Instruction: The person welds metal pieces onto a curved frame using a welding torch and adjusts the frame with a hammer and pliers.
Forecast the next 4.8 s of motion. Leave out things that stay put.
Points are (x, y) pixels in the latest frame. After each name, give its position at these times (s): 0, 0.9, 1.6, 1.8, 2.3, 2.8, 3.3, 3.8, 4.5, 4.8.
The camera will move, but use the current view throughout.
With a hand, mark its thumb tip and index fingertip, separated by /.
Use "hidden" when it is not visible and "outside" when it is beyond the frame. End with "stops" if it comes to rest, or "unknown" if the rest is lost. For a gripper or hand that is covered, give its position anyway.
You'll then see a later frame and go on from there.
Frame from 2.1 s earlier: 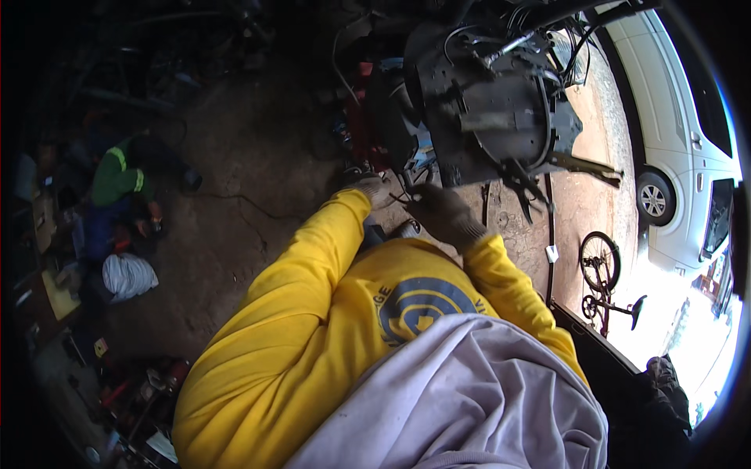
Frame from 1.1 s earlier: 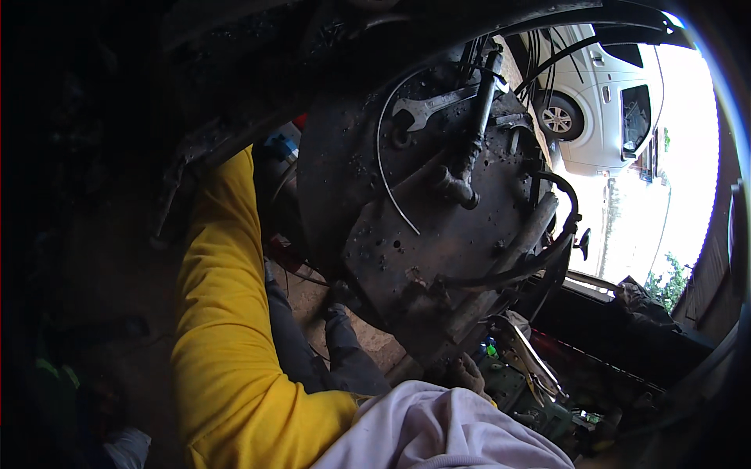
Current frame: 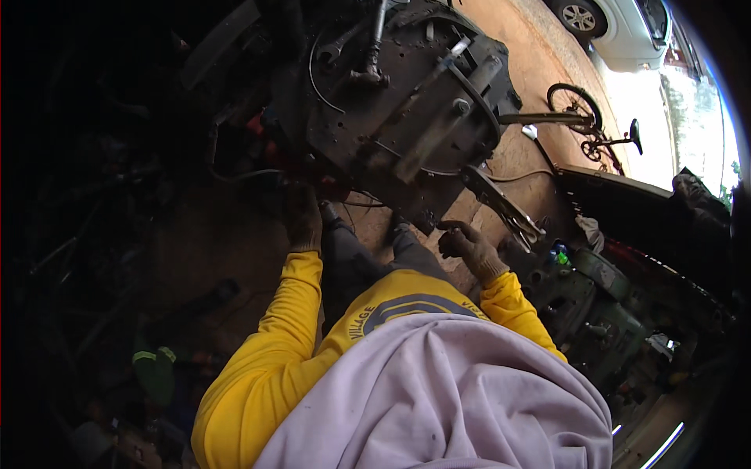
thin curved metal rod: (311, 73) (295, 54) outside outside (432, 38) (411, 60) (415, 53) (409, 57) stops
left hand: (306, 187)/(301, 180) (295, 93)/(263, 92) (324, 91)/(303, 80) (314, 87)/(297, 73) (364, 127)/(337, 118) (361, 138)/(344, 129) (353, 127)/(338, 113) (344, 136)/(326, 125) (351, 132)/(338, 113) (352, 131)/(337, 119)
right hand: (455, 229)/(443, 227) (529, 225)/(524, 227) (548, 170)/(541, 172) (588, 92)/(575, 85) (465, 31)/(449, 25) (444, 31)/(428, 29) (453, 24)/(440, 22) stops

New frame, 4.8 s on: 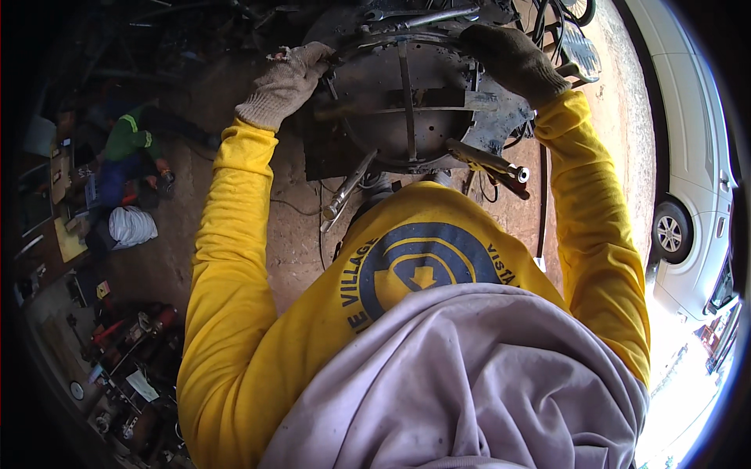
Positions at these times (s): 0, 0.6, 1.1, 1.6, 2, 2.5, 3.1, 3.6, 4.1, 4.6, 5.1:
left hand: (325, 63)/(328, 52) (343, 49)/(350, 29) (380, 35)/(377, 37) (367, 38)/(377, 31) (389, 36)/(380, 35) (397, 40)/(383, 34) (413, 35)/(392, 43) (322, 69)/(328, 57) (343, 47)/(347, 35) (371, 46)/(376, 35) (388, 34)/(391, 35)
right hand: (468, 43)/(461, 40) (464, 45)/(460, 40) (469, 49)/(455, 39) (426, 31)/(417, 42) (438, 46)/(422, 49) (416, 36)/(418, 50) (411, 28)/(405, 36) (415, 35)/(407, 40) (419, 35)/(411, 39) (415, 30)/(408, 32) (409, 35)/(400, 36)

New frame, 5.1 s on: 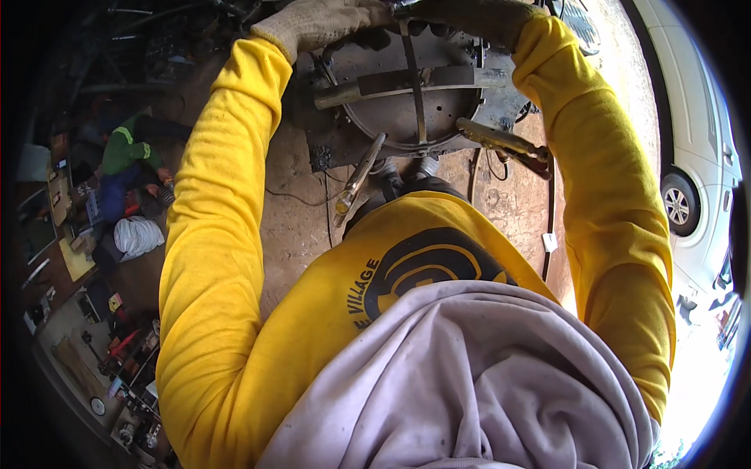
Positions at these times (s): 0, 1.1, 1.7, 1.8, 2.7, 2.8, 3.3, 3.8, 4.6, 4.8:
thin curved metal rod: (401, 18) (392, 26) (391, 29) (390, 26) (348, 54) (348, 52) (345, 48) (400, 35) (353, 51) (348, 51)
left hand: (383, 14)/(387, 15) (316, 57)/(324, 40) (332, 61)/(338, 52) (330, 61)/(337, 51) (394, 25)/(404, 46) (391, 29)/(408, 46) (381, 36)/(410, 45) (393, 43)/(405, 53) (393, 36)/(410, 50) (403, 21)/(410, 41)
right hand: (406, 14)/(396, 16) (454, 10)/(445, 11) (455, 19)/(448, 19) (453, 18)/(448, 18) (448, 37)/(446, 31) (438, 34)/(437, 25) (263, 124)/(278, 117) (264, 114)/(283, 90) (337, 277)/(388, 242) (344, 316)/(376, 296)

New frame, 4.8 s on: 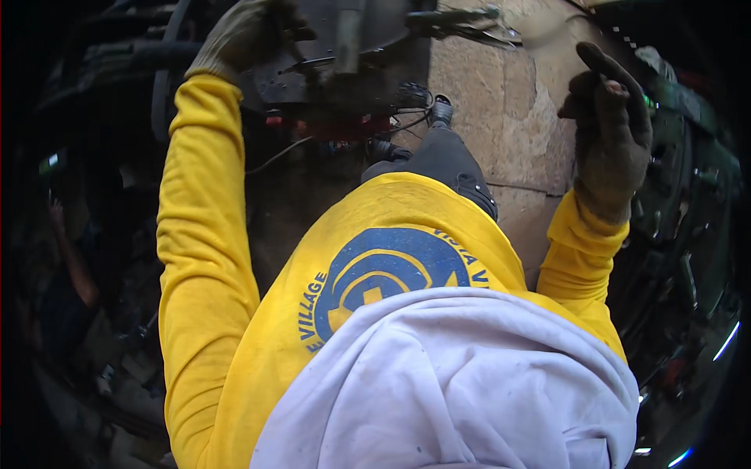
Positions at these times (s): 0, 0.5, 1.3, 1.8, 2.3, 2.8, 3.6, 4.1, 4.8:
thin curved metal rod: (296, 49) (262, 26) outside (305, 29) (311, 29) hidden hidden (310, 29) (306, 38)
left hand: outside outside outside outside outside outside/(272, 5) (281, 7)/(273, 13) (299, 9)/outside outside
right hand: (608, 85)/(589, 50) (563, 146)/(556, 132) (460, 143)/(455, 129) (297, 64)/(327, 55) (304, 52)/(321, 52) (320, 16)/(335, 12) outside outside outside

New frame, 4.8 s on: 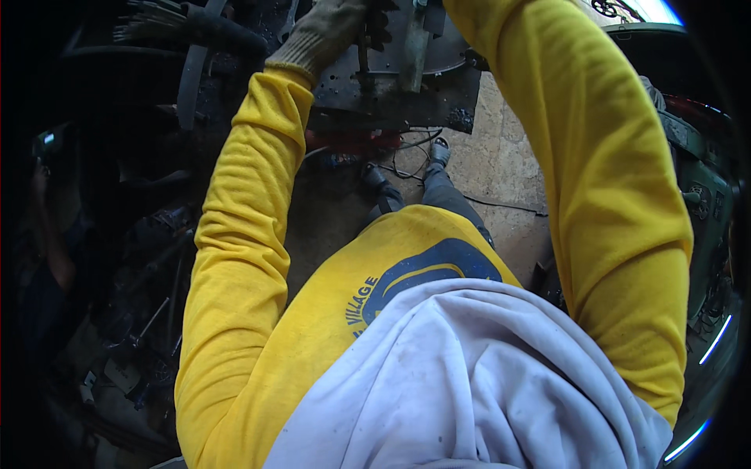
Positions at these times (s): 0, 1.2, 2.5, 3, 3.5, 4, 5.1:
thin curved metal rod: (363, 49) (366, 45) (359, 66) (362, 68) (361, 67) (360, 66) (367, 61)
left hand: (373, 10)/outside (367, 3)/(381, 6) (356, 4)/(373, 11) outside/(377, 7) outside/(380, 6) outside/(385, 5) (374, 6)/(382, 0)
right hand: outside (356, 61)/(375, 69) (393, 97)/(392, 70) (377, 84)/(375, 74) (378, 84)/(373, 72) (372, 83)/(372, 73) (362, 66)/(374, 31)

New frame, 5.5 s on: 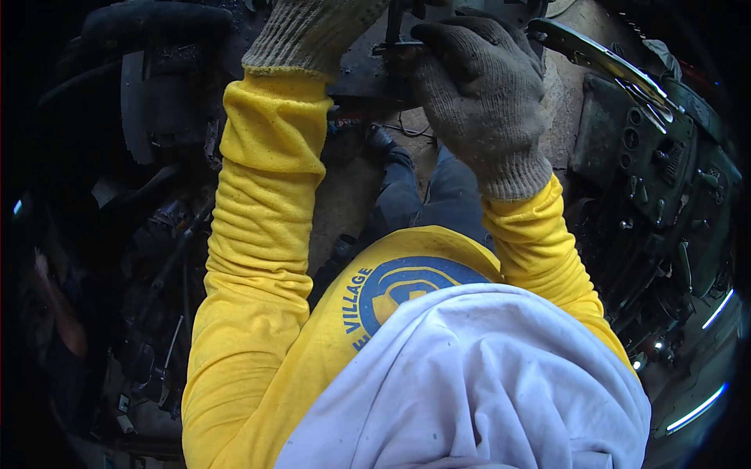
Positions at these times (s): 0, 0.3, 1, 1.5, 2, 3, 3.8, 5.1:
thin curved metal rod: (393, 21) (387, 27) (374, 1) (366, 4) outside outside outside (376, 7)
right hand: (412, 59)/(419, 23) (480, 89)/(483, 69) (530, 135)/(532, 121) (639, 46)/(638, 31) unknown

